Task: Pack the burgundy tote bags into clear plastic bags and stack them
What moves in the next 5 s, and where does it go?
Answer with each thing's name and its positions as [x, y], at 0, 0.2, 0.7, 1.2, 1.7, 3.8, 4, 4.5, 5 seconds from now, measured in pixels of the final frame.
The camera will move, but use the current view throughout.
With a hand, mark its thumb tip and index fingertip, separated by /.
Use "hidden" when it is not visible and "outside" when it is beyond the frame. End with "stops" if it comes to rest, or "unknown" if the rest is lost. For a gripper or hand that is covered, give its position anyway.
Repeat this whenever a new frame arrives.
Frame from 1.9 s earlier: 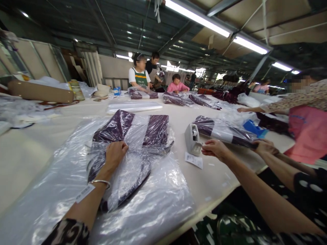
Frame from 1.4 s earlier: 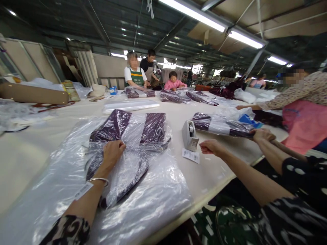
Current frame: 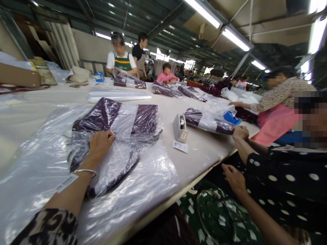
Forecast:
burgundy tote bag in clear plastic: [117, 131] [118, 129] [118, 129] [121, 134] [119, 129] [120, 130] [122, 129] [120, 128] [123, 129]
left hand: [113, 135]/[113, 138] [113, 136]/[113, 138] [113, 136]/[113, 139] [113, 137]/[113, 139] [112, 137]/[111, 133] [114, 135]/[113, 133] [114, 135]/[113, 133] [114, 135]/[113, 131] [110, 134]/[108, 128]
right hand: [220, 163]/[221, 166] [203, 133]/[203, 136] [184, 123]/[187, 124] [191, 143]/[194, 143] [115, 144]/[118, 144] [187, 139]/[191, 140] [191, 144]/[195, 143] [116, 139]/[120, 139] [118, 138]/[115, 130]

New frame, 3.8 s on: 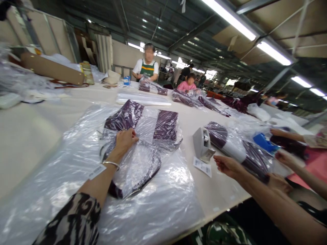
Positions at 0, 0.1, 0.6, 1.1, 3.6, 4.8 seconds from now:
burgundy tote bag in clear plastic: [143, 134] [144, 134] [141, 132] [144, 133] [163, 109] [81, 103]
left hand: [138, 137]/[137, 135] [137, 138]/[137, 135] [138, 138]/[137, 133] [134, 136]/[133, 129] [91, 149]/[92, 141] unknown
right hand: [214, 158]/[219, 160] [216, 165]/[222, 165] [141, 143]/[144, 143] [140, 141]/[138, 133] [175, 78]/[177, 78] unknown

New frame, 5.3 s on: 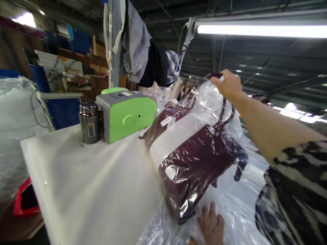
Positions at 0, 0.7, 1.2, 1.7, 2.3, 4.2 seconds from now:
burgundy tote bag in clear plastic: [192, 148] [192, 157] [182, 143] [183, 137] [190, 138] [190, 138]
left hand: [228, 244]/[223, 214] outside/[224, 216] [226, 233]/[222, 219] outside/[221, 213] [211, 209]/[211, 197] [180, 188]/[170, 181]
right hand: [212, 78]/[222, 75] [213, 171]/[214, 182] [202, 150]/[204, 148] [185, 162]/[186, 151] outside/[282, 232] outside

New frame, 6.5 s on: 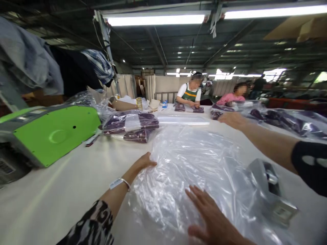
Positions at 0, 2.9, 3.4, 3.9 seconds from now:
stack of clear plastic bags: [189, 180] [186, 167] [181, 167] [180, 166]
left hand: [157, 165]/[153, 156] [164, 147]/[162, 147] [154, 157]/[151, 147] [152, 175]/[158, 168]
right hand: [193, 223]/[188, 188] [221, 148]/[227, 148] [226, 181]/[231, 162] [249, 199]/[244, 184]

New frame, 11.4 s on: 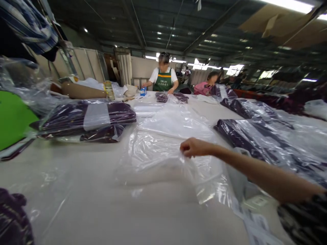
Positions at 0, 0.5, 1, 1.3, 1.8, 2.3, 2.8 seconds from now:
stack of clear plastic bags: [171, 143] [174, 122] [175, 122] [178, 125] stops
burgundy tote bag in clear plastic: hidden hidden [50, 197] [19, 236] outside [148, 225] [143, 200]
right hand: [185, 154]/[183, 157] [186, 103]/[185, 95] [187, 143]/[179, 136] outside/[145, 212] unknown

